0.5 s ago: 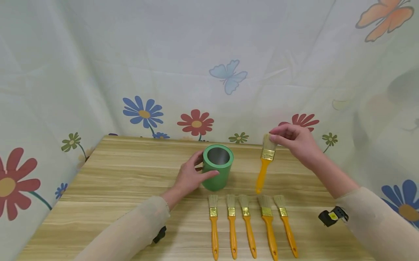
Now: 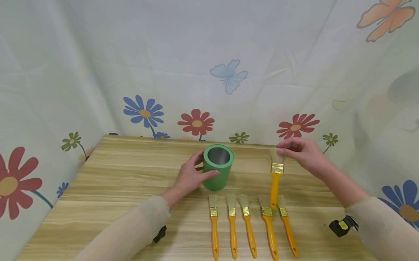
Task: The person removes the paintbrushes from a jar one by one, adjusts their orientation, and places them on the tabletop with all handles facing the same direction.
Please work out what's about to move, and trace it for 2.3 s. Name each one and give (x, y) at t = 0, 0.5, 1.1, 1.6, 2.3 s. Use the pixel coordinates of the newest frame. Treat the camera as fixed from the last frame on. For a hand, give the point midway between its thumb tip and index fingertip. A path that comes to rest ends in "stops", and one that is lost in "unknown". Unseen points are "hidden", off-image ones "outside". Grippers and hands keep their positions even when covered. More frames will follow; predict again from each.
wide paintbrush with orange handle: (276, 178) (288, 191) (299, 204) (302, 214) (302, 221)
right hand: (272, 150) (281, 162) (287, 173) (287, 183) (287, 189)

